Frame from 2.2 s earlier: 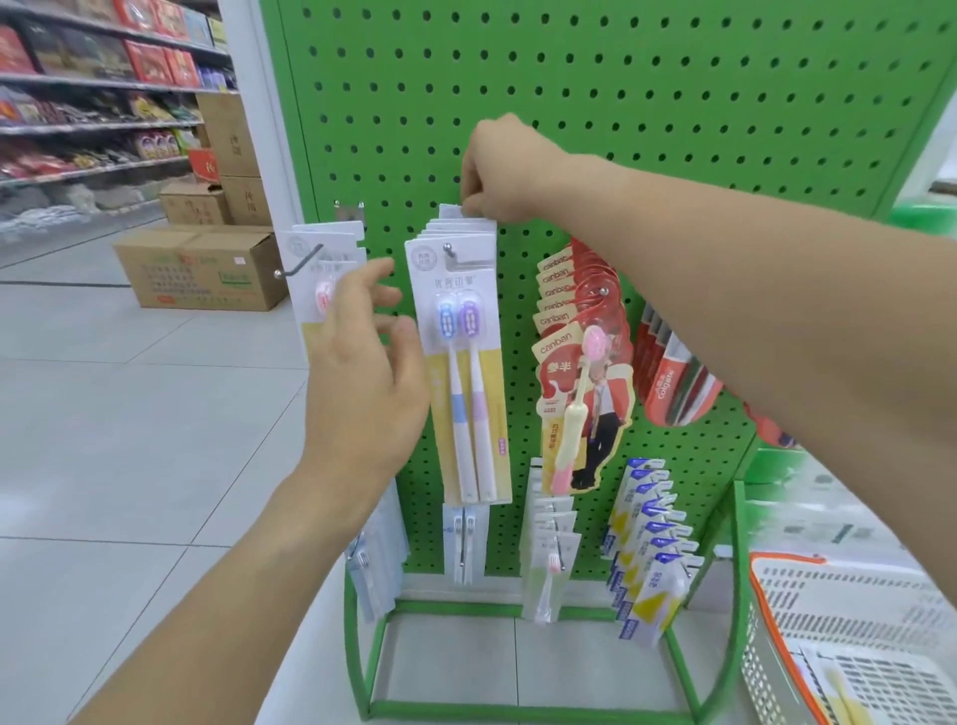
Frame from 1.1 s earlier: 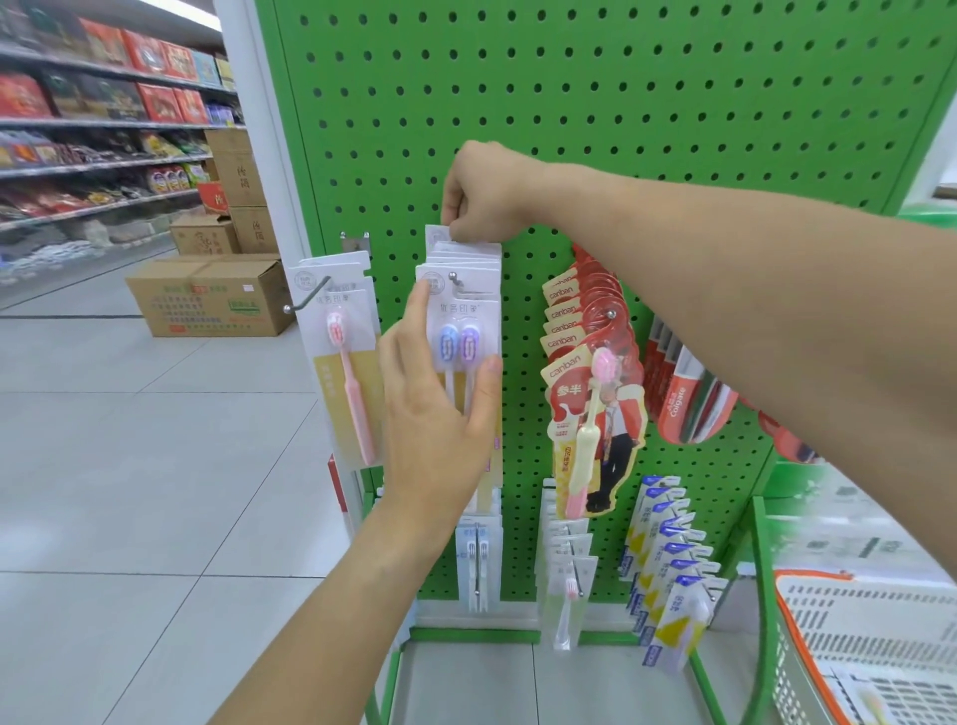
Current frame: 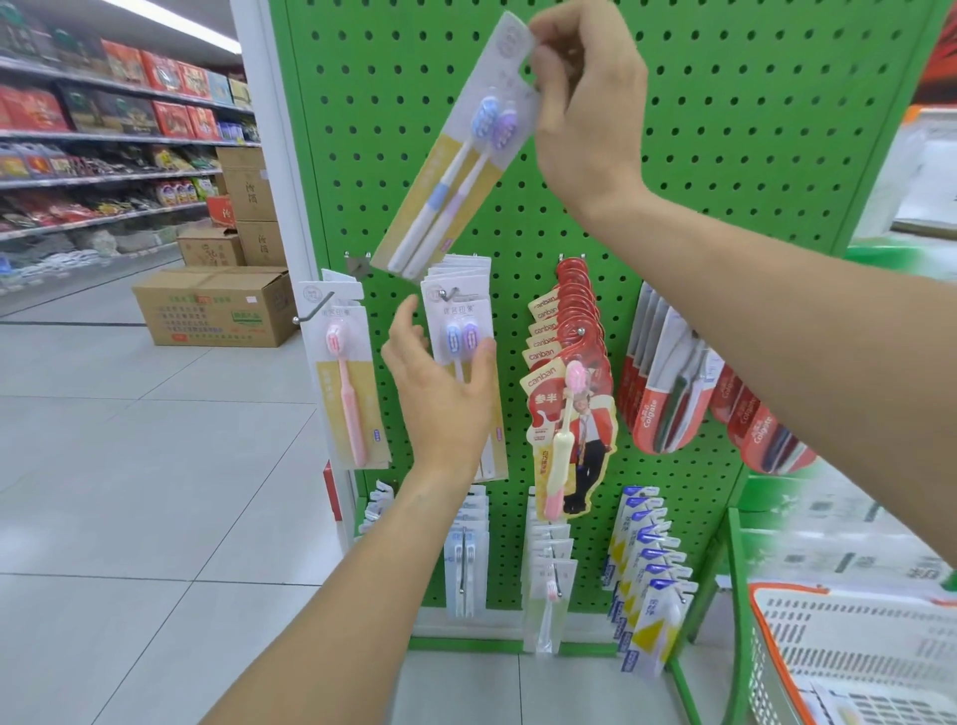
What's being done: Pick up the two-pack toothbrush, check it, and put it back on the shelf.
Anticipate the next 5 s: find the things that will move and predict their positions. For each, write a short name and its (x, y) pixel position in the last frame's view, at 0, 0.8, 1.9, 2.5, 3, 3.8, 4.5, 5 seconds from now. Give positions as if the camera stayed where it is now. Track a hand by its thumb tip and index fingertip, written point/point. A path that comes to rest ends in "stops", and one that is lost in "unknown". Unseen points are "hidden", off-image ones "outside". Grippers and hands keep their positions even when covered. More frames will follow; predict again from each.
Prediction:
two-pack of blue and purple toothbrushes: (456, 157) (531, 433) outside outside outside (487, 672) (481, 686) (485, 680)
left hand: (485, 339)/(417, 299) (453, 479)/(477, 459) (483, 616)/(496, 614) (487, 620)/(486, 623) (470, 607)/(472, 609) (483, 604)/(483, 627) (474, 595)/(477, 621) (491, 630)/(486, 620)
right hand: (553, 65)/(537, 60) (568, 268)/(556, 268) (495, 617)/(501, 602) (504, 617)/(512, 618) (481, 672)/(473, 626) (490, 629)/(498, 581) (494, 603)/(491, 583) (501, 591)/(495, 583)

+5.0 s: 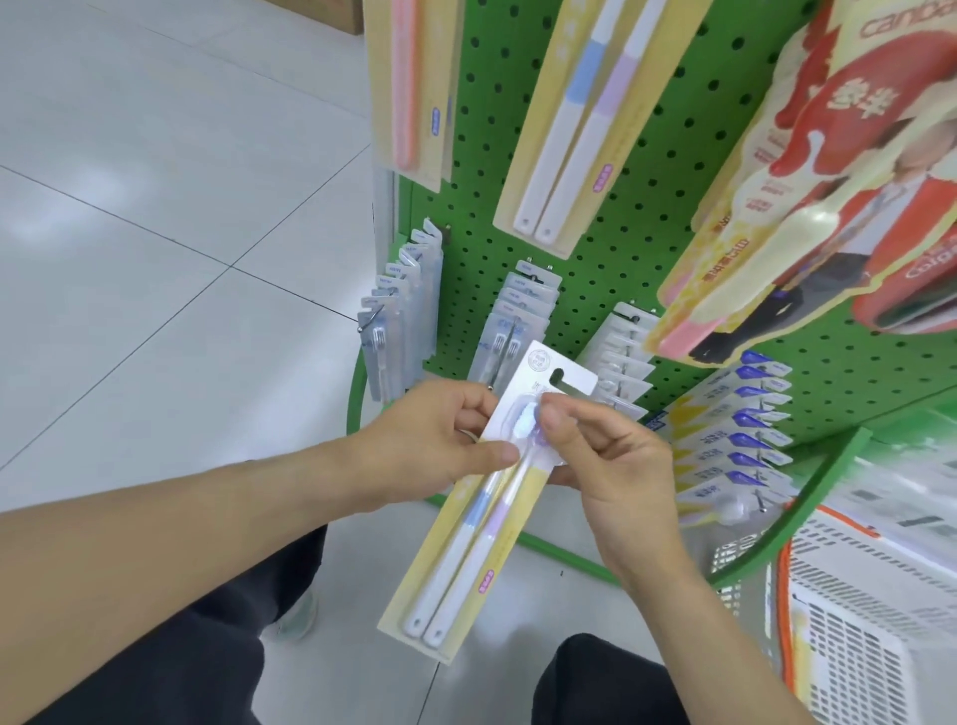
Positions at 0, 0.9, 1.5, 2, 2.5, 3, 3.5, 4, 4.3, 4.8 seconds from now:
two-pack of blue and purple toothbrushes: (486, 501) (521, 427) (505, 413) (496, 390) (495, 390) (473, 438) (460, 489) (466, 492) (472, 493) (486, 533)
left hand: (514, 452)/(511, 437) (520, 417)/(505, 410) (499, 415)/(498, 392) (491, 433)/(482, 400) (517, 458)/(499, 429) (479, 472)/(508, 465) (469, 484)/(469, 452) (473, 487)/(491, 464) (478, 498)/(496, 468) (486, 507)/(503, 485)
right hand: (547, 417)/(541, 402) (533, 429)/(524, 426) (518, 449)/(507, 434) (504, 497)/(509, 440) (476, 498)/(497, 445) (464, 515)/(507, 410) (461, 545)/(476, 484) (445, 586)/(467, 472) (455, 523)/(467, 487) (478, 534)/(485, 514)

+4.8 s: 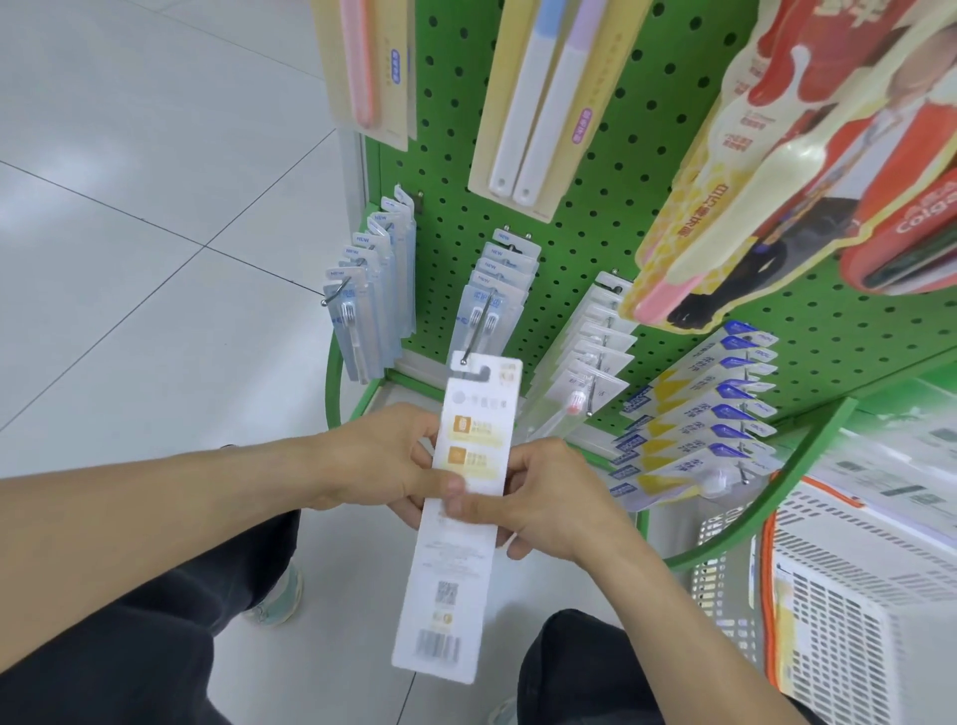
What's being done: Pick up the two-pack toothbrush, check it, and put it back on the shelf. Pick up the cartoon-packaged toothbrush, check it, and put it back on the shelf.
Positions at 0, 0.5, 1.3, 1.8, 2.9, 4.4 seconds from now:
two-pack of blue and purple toothbrushes: (461, 513) (454, 538) (503, 453) (474, 286) (558, 3) (532, 12)
red and yellow cartoon-packaged toothbrush: (808, 149) (808, 149) (808, 149) (808, 149) (808, 149) (683, 373)
left hand: (460, 486)/(480, 463) (479, 503)/(484, 494) (486, 504)/(514, 450) (469, 208)/(485, 171) outside (724, 330)/(734, 292)
right hand: (452, 513)/(460, 493) (498, 410)/(508, 433) (521, 434)/(509, 426) (641, 108)/(652, 56) outside (800, 354)/(797, 373)

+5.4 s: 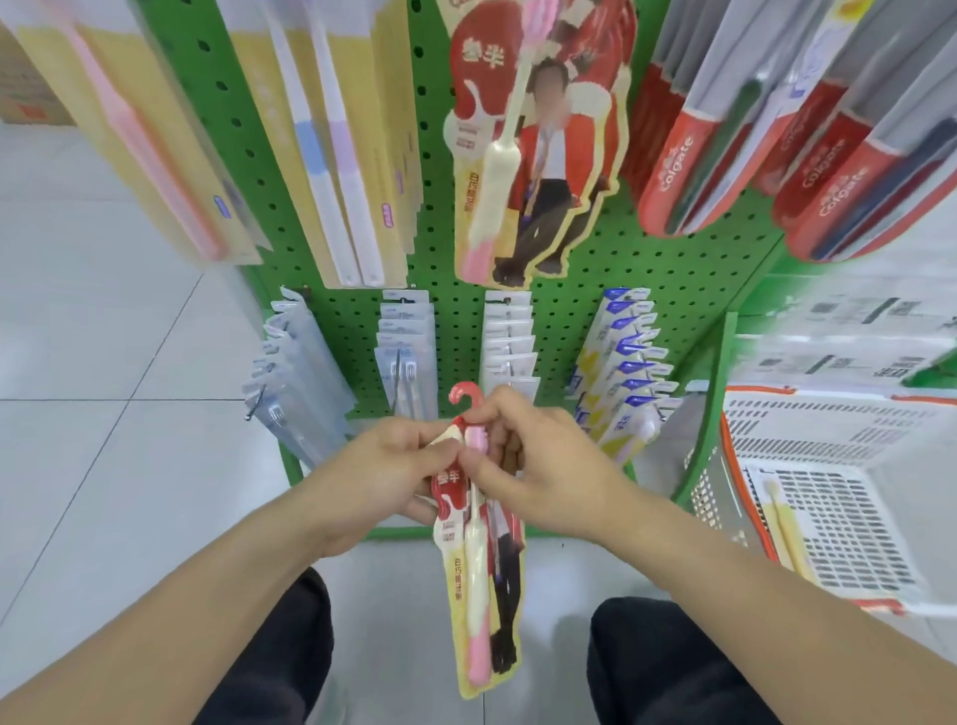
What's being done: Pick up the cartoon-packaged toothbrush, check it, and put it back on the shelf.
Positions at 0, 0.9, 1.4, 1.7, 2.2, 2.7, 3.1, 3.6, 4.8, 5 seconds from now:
red and yellow cartoon-packaged toothbrush: (481, 546) (491, 598) (499, 549) (498, 536) (543, 558) (558, 495) (535, 505) (524, 453) (449, 455) (439, 457)
left hand: (462, 443)/(488, 473) (446, 454)/(480, 471) (438, 429)/(472, 446) (416, 423)/(449, 431) (507, 498)/(515, 499) (541, 492)/(534, 466) (511, 494)/(521, 472) (498, 492)/(505, 500) (458, 509)/(432, 476) (460, 506)/(438, 477)
right hand: (465, 450)/(471, 425) (472, 466)/(468, 439) (466, 465)/(502, 418) (461, 499)/(497, 521) (504, 512)/(519, 486) (533, 525)/(544, 465) (528, 541)/(524, 477) (525, 529)/(533, 442) (465, 577)/(460, 470) (468, 550)/(449, 464)

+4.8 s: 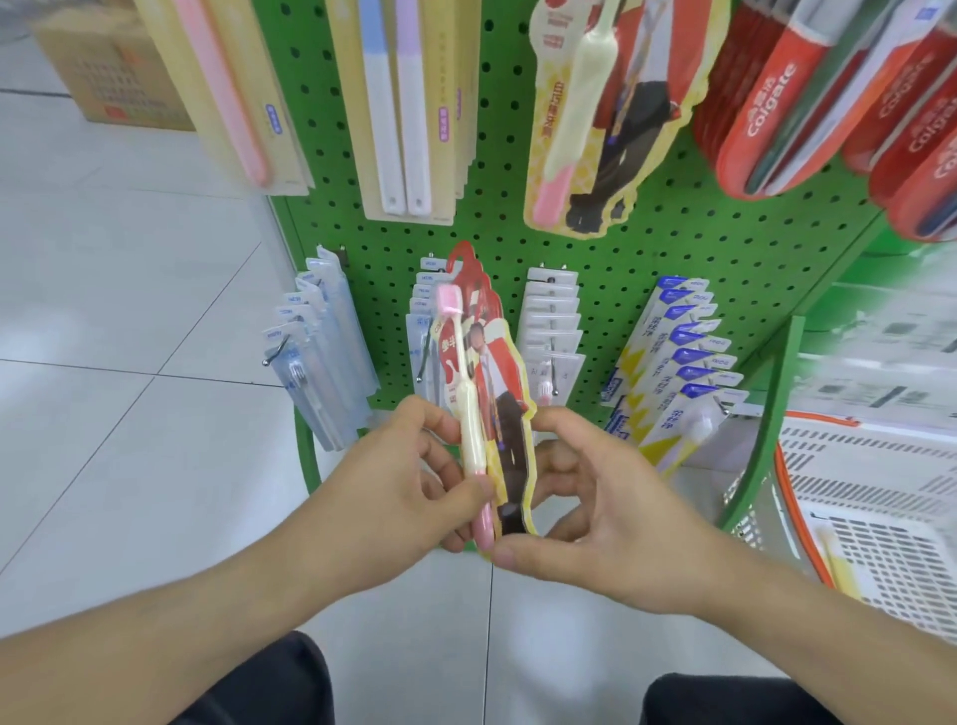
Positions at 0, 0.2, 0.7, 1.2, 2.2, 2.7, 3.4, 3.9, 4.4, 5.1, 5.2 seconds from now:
red and yellow cartoon-packaged toothbrush: (486, 404) (475, 399) (471, 443) (496, 447) (515, 521) (521, 559) (519, 563) (541, 508) (555, 438) (663, 140) (669, 86)
left hand: (487, 479)/(460, 439) (490, 474)/(467, 440) (491, 530)/(522, 477) (484, 531)/(505, 476) (513, 516)/(521, 501) (522, 557)/(521, 544) (532, 577)/(533, 516) (561, 576)/(537, 439) (489, 459)/(565, 419) (597, 353)/(588, 255) (596, 316)/(589, 207)
right hand: (490, 553)/(493, 431) (498, 518)/(483, 419) (506, 584)/(496, 452) (517, 565)/(539, 479) (512, 487)/(519, 494) (524, 480)/(548, 435) (537, 421)/(555, 451) (598, 397)/(591, 436) (658, 346)/(626, 373) (685, 282)/(690, 270) (702, 239)/(701, 221)

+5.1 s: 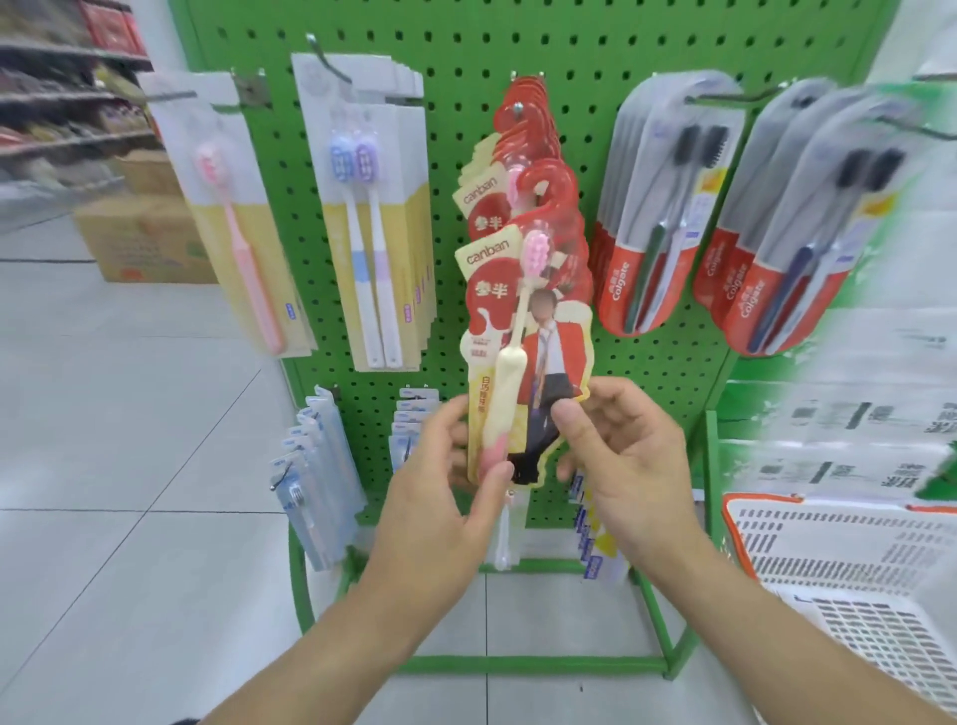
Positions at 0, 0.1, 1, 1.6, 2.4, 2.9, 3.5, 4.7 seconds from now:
red and yellow cartoon-packaged toothbrush: (526, 332) (523, 306) (503, 281) (503, 280) (522, 270) stops
red and yellow cartoon-packaged toothbrush: hidden hidden hidden (563, 267) (643, 362) (551, 541) (543, 619) (530, 602)
left hand: (515, 457)/(495, 396) (509, 433)/(490, 370) (484, 383)/(477, 359) (480, 384)/(468, 357) (510, 460)/(508, 413) (541, 488)/(550, 466) (530, 539)/(534, 528) (494, 487)/(502, 507)
right hand: (560, 407)/(566, 398) (562, 382)/(565, 369) (601, 280)/(608, 264) (544, 317)/(548, 305) (656, 432)/(664, 400) (549, 549)/(552, 526) (551, 525)/(542, 455) (507, 515)/(496, 474)

